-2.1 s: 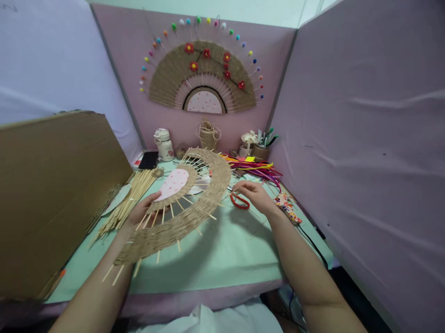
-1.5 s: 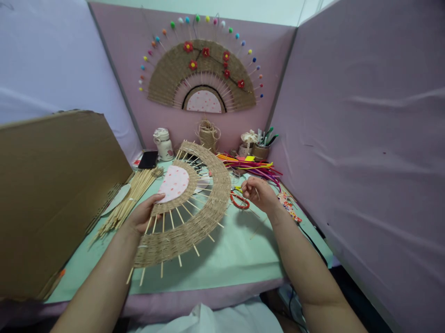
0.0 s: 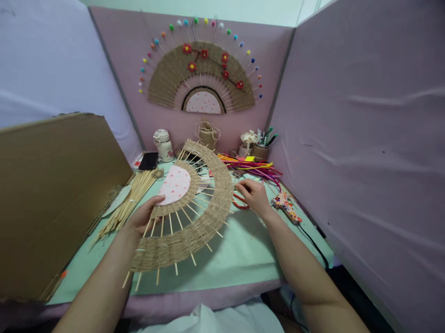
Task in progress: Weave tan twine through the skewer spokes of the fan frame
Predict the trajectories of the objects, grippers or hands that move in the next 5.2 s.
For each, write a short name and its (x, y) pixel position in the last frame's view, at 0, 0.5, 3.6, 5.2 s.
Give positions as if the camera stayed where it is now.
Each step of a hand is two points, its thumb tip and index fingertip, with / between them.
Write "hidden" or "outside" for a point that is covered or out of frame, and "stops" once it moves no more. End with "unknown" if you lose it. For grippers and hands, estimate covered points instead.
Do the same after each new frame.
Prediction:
woven semicircular fan frame: (189, 204) (191, 206) (172, 200) (193, 221)
red and yellow scissors: (239, 199) (239, 199) (233, 191) (249, 196)
tan twine strand: (236, 187) (241, 182) (212, 202) (232, 166)
left hand: (166, 200)/(175, 196) (166, 200)/(173, 198) (153, 192)/(168, 189) (174, 204)/(185, 202)
right hand: (237, 185)/(237, 190) (243, 181)/(242, 184) (227, 199)/(224, 188) (231, 165)/(234, 167)

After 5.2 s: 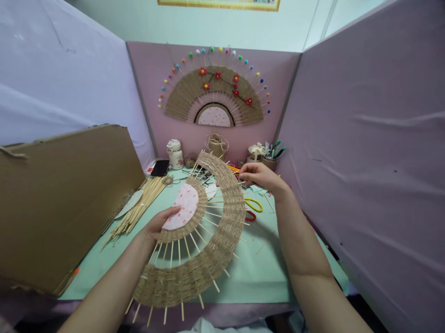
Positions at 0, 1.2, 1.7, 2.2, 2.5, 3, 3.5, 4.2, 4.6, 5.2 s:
woven semicircular fan frame: (199, 229) (201, 232) (203, 233) (205, 236) (206, 238) (208, 242) stops
left hand: (182, 210)/(193, 209) (183, 213)/(193, 214) (185, 215)/(193, 215) (189, 218)/(196, 215) (190, 221)/(198, 216) (192, 224)/(198, 222) (193, 229)/(199, 227) stops

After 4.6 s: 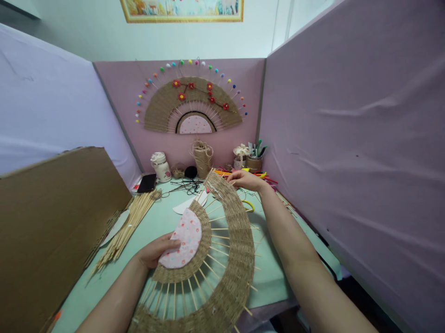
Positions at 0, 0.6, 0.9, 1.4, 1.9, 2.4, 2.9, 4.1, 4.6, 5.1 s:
woven semicircular fan frame: (203, 257) (203, 258) (203, 258) (205, 260) (208, 263) (209, 263) (212, 263) (215, 259) stops
left hand: (181, 244)/(188, 240) (182, 244)/(189, 238) (181, 243)/(189, 238) (184, 247)/(191, 242) (188, 250)/(196, 245) (189, 250)/(197, 244) (193, 237)/(202, 229) (229, 179)/(226, 179) (231, 178)/(229, 178) (233, 179)/(230, 178)
right hand: (228, 184)/(228, 184) (224, 176)/(230, 178) (225, 175)/(228, 177) (224, 176)/(224, 177) (226, 180)/(226, 181) (223, 180)/(225, 181) (223, 178)/(226, 177) (229, 179)/(230, 179) (226, 179)/(227, 180) (226, 174)/(226, 176)

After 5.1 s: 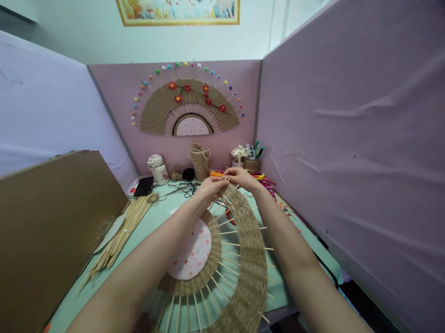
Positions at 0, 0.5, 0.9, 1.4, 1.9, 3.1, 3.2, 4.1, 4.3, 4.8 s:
woven semicircular fan frame: (216, 266) (215, 267) (213, 267) (213, 268) (213, 268) (202, 270) (202, 270) (194, 274) (195, 273) (189, 266)
tan twine strand: (225, 177) (225, 175) (227, 177) (227, 178) (227, 179) (221, 186) (221, 186) (220, 195) (220, 195) (210, 186)
left hand: (231, 182)/(228, 180) (227, 184)/(227, 181) (226, 182)/(226, 179) (227, 181)/(224, 181) (226, 179)/(225, 179) (213, 179)/(215, 179) (214, 181)/(217, 181) (192, 205)/(199, 201) (179, 238)/(187, 228) (175, 231)/(176, 224)
right hand: (223, 177)/(224, 178) (224, 174)/(226, 175) (229, 177)/(228, 179) (229, 182)/(228, 183) (228, 181)/(227, 184) (227, 188)/(221, 189) (227, 189)/(220, 189) (225, 197)/(220, 201) (225, 197)/(219, 201) (213, 186)/(211, 189)

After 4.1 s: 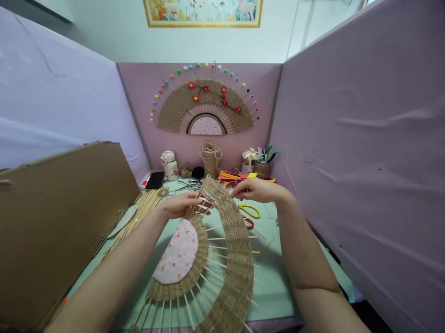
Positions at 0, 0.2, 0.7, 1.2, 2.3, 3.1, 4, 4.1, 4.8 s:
woven semicircular fan frame: (202, 268) (202, 267) (196, 260) (192, 257) (186, 251) (185, 244) (183, 244) (184, 243) (188, 236)
tan twine strand: (232, 194) (231, 195) (222, 185) (218, 183) (215, 186) (214, 185) stops
left hand: (203, 201)/(210, 199) (189, 231)/(196, 224) (185, 225)/(185, 218) (178, 221)/(175, 218) (171, 215)/(169, 213) (167, 212)/(167, 211) (164, 212)/(168, 212) (163, 212)/(168, 211) (164, 209)/(163, 206)
right hand: (236, 197)/(230, 200) (236, 197)/(230, 200) (225, 185)/(222, 188) (221, 185)/(219, 186) (216, 187)/(215, 192) (218, 186)/(214, 188) (214, 180)/(211, 187) (215, 180)/(213, 186) (218, 184)/(216, 185)

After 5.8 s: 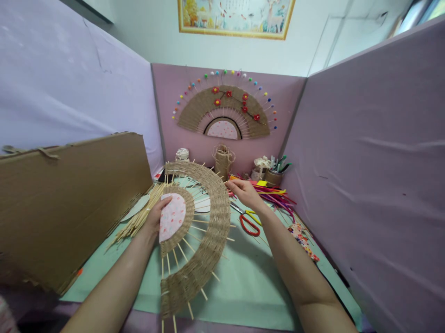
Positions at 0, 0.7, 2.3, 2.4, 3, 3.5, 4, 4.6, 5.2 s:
woven semicircular fan frame: (194, 228) (197, 220) (194, 214) (191, 213) (172, 199) (178, 202) (179, 209) (180, 205) (182, 206)
tan twine strand: (226, 184) (227, 183) hidden (225, 164) (226, 194) (227, 234) (215, 185) (246, 165) (248, 162)
left hand: (174, 201)/(176, 199) (173, 198)/(170, 195) (170, 201)/(172, 196) (167, 200)/(172, 195) (154, 193)/(162, 181) (156, 196)/(163, 185) (154, 196)/(161, 188) (155, 198)/(157, 186) (153, 196)/(157, 186)

